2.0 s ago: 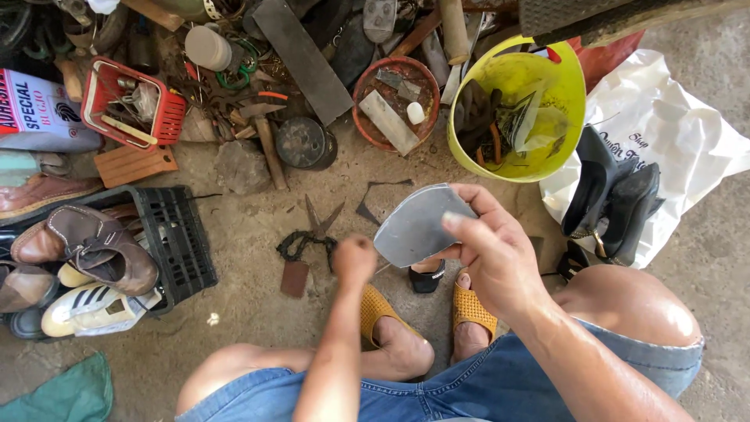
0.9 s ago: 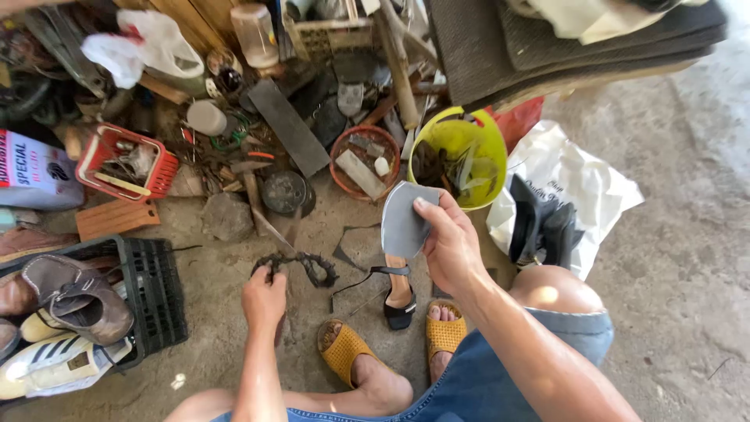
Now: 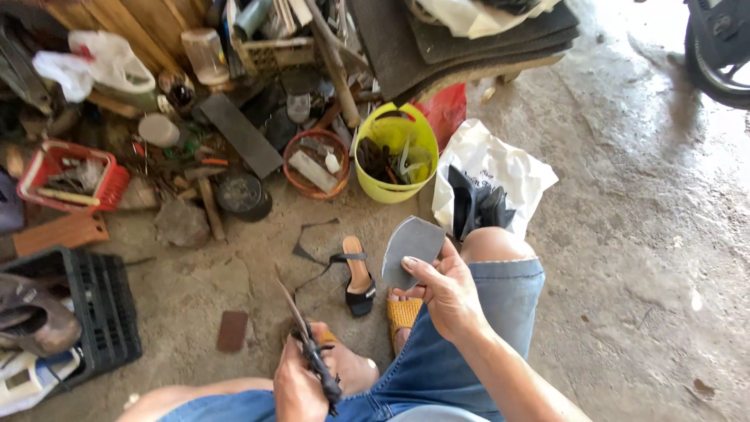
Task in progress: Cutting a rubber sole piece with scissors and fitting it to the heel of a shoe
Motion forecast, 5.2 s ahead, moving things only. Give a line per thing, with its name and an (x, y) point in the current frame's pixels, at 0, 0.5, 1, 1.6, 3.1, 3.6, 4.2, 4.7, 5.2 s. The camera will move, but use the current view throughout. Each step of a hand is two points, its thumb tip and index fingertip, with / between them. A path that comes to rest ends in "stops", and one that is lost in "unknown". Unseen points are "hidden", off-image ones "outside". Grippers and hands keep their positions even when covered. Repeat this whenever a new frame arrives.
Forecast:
grey rubber sole piece: (411, 252) (407, 271) (405, 278) (413, 276) (411, 281) (406, 290) (410, 298) (411, 291) (409, 297)
large scissors with black wrapped handles: (307, 340) (352, 354) (371, 355) (377, 353) (377, 353) (377, 352) (384, 355) stops
left hand: (323, 354)/(314, 327) (365, 391)/(355, 361) (376, 405)/(361, 348) (382, 403)/(364, 344) (378, 401)/(370, 356) (379, 398)/(370, 352) (382, 393)/(373, 344) (389, 394)/(379, 355) (386, 396)/(374, 345)
right hand: (406, 262)/(413, 238) (403, 283)/(405, 266) (402, 290)/(404, 277) (407, 291)/(412, 273) (402, 294)/(402, 274) (399, 303)/(397, 281) (400, 300)/(407, 295) (402, 294)/(404, 289) (398, 303)/(399, 299)

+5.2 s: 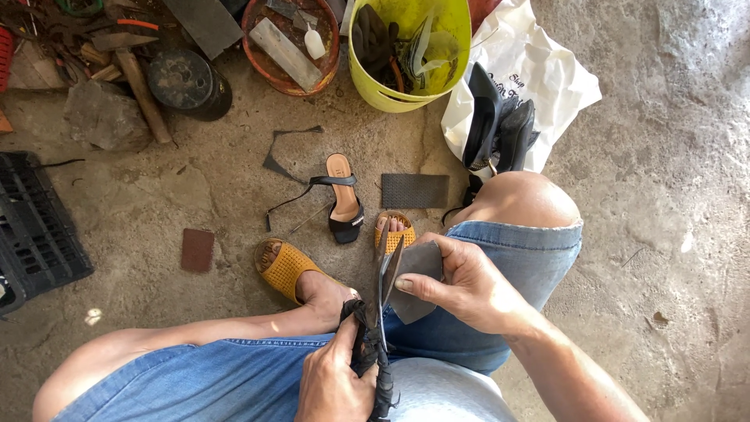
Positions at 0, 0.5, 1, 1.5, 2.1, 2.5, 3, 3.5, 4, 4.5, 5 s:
grey rubber sole piece: (416, 275) (402, 278) (333, 217) (334, 134) (359, 80) (391, 94) (350, 245) (336, 328) (353, 360) (363, 366) (362, 343)
large scissors with black wrapped handles: (376, 319) (369, 316) (288, 256) (263, 206) (256, 205) stops
black heeled sandal with ankle strap: (343, 199) (343, 199) (343, 199) (343, 199) (359, 197) (376, 265) (316, 346) (280, 411) outside outside outside
left hand: (372, 361)/(362, 304) (365, 362)/(353, 298) (314, 281)/(313, 265) (270, 223)/(248, 219) (337, 232)/(340, 220) (342, 293)/(322, 269) (237, 276)/(291, 243) (291, 331)/(294, 280) (304, 375)/(311, 311) (315, 390)/(330, 334) (318, 356)/(331, 310)
right hand: (401, 284)/(402, 275) (385, 287)/(384, 276) (323, 224)/(318, 214) (343, 129)/(348, 105) (377, 98)/(393, 87) (393, 108)/(418, 110) (358, 265)/(379, 269) (330, 401)/(345, 364) (347, 421)/(359, 357) outside/(373, 362) outside/(364, 323)

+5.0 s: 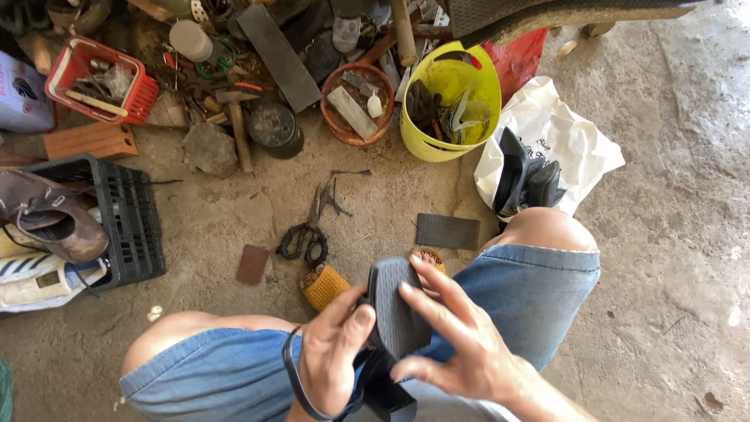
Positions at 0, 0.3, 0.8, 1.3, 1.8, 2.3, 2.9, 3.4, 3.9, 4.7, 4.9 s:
grey rubber sole piece: (402, 307) (402, 299) (403, 318) (399, 327) (316, 308) (319, 283) (377, 286) (395, 284) (389, 293) (304, 299) (307, 297)
black heeled sandal with ankle strap: (384, 342) (373, 302) (399, 282) (540, 229) (568, 280) (548, 283) hidden (516, 259) hidden (503, 274) (512, 265)
left hand: (366, 315)/(376, 289) (358, 304)/(379, 285) (369, 323)/(390, 305) (361, 340)/(377, 306) (319, 326)/(300, 271) (301, 298)/(300, 262) (376, 306)/(353, 275) (355, 297)/(367, 268) (383, 320)/(369, 288) (296, 315)/(291, 277) (303, 314)/(296, 274)
right hand: (401, 374)/(405, 290) (411, 343)/(400, 276) (400, 364)/(408, 304) (398, 367)/(406, 317) (380, 365)/(392, 282) (389, 340)/(379, 272) (392, 332)/(379, 279) (404, 315)/(381, 259) (397, 335)/(389, 283) (375, 337)/(371, 281) (375, 328)/(372, 282)

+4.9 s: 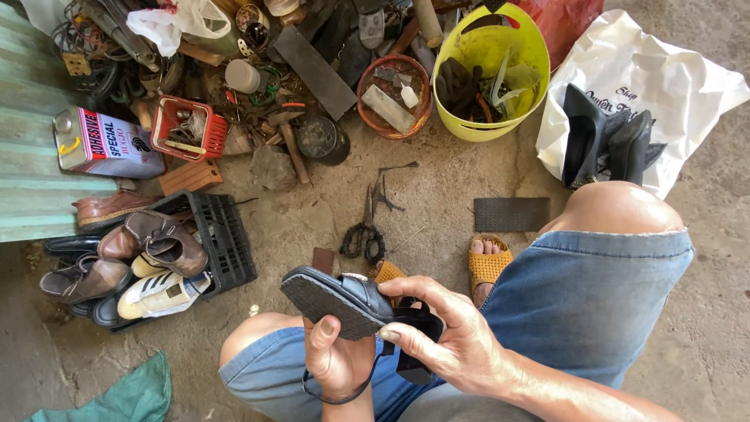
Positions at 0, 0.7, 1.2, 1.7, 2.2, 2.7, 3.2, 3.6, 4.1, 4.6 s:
grey rubber sole piece: (329, 306) (394, 283) (416, 290) (418, 292) (368, 281) (333, 285) (361, 233) (416, 140) (435, 119) (424, 122)
black heeled sandal with ankle strap: (366, 314) (394, 316) (420, 339) (415, 341) (385, 314) (365, 308) (375, 272) (394, 227) (431, 247) (431, 247)
left hand: (333, 319)/(325, 282) (402, 300)/(386, 282) (387, 308)/(395, 264) (390, 310)/(399, 268) (366, 313)/(350, 264) (337, 314)/(315, 268) (365, 264)/(339, 224) (399, 207)/(379, 203) (382, 230)/(379, 229) (370, 247)/(353, 239)
right hand: (388, 335)/(384, 289) (407, 329)/(389, 284) (426, 322)/(406, 267) (418, 323)/(413, 275) (381, 320)/(382, 242) (383, 335)/(383, 266) (376, 274)/(385, 224) (420, 173)/(405, 140) (430, 135)/(429, 131) (409, 136)/(415, 129)

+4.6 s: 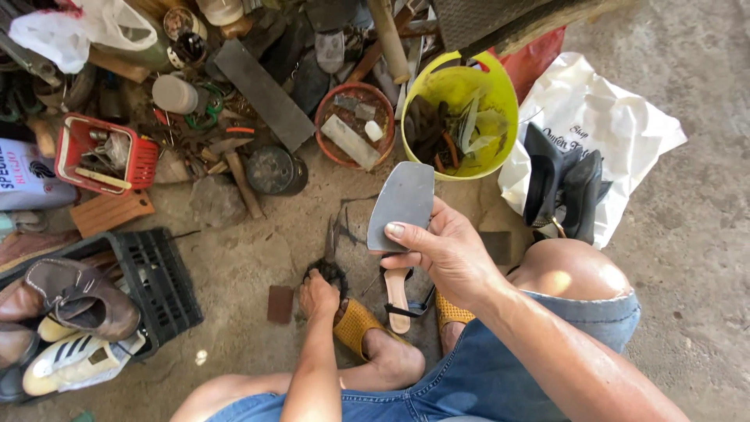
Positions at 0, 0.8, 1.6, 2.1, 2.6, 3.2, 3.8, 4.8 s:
grey rubber sole piece: (402, 207) (423, 230) (425, 250) (424, 252) (423, 256) (409, 268) (408, 266) (406, 253)
large scissors with black wrapped handles: (327, 265) (367, 337) (385, 334) (383, 326) (379, 333) (373, 332) (373, 332) (326, 296)
left hand: (331, 285)/(313, 275) (383, 357)/(374, 321) (397, 372)/(372, 320) (392, 366)/(367, 317) (390, 369)/(375, 330) (384, 373)/(365, 329) (374, 371)/(370, 342) (410, 290)/(382, 278)
right hand: (386, 227)/(392, 213) (404, 266)/(413, 236) (406, 286)/(412, 252) (402, 287)/(410, 250) (398, 292)/(407, 252) (389, 307)/(394, 263) (389, 304)/(394, 260) (420, 248)/(391, 224)

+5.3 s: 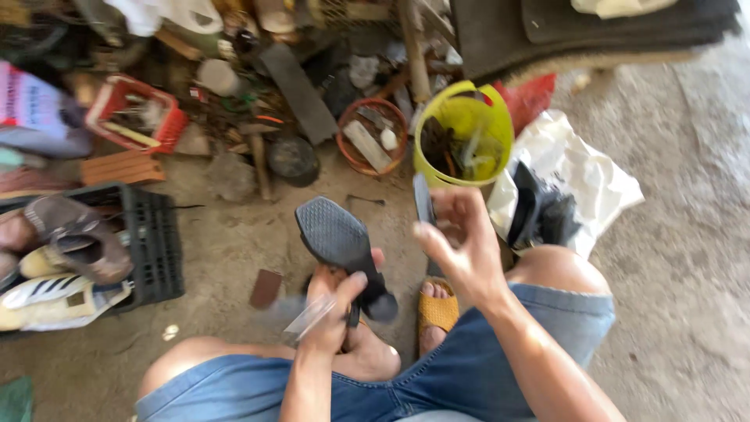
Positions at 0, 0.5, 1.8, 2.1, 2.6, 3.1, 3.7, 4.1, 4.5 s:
grey rubber sole piece: (424, 211) (345, 304) (371, 364) (372, 363) (370, 350) (369, 340) (372, 367) (373, 375) (345, 346)
black heeled sandal with ankle strap: (346, 256) (310, 308) (346, 415) (349, 416) (353, 407) (361, 399) (360, 419) (374, 417) (373, 390)
left hand: (365, 277)/(365, 250) (311, 315)/(330, 283) (327, 377)/(349, 332) (331, 379)/(354, 334) (329, 345)/(354, 306) (331, 345)/(345, 305) (333, 383)/(362, 345) (332, 383)/(360, 351) (356, 375)/(334, 316)
right hand: (419, 230)/(436, 202) (321, 350)/(364, 301) (372, 415)/(377, 365) (374, 414)/(380, 363) (387, 413)/(368, 335) (379, 391)/(367, 327) (379, 418)/(376, 370) (379, 417)/(376, 378) (369, 398)/(355, 357)

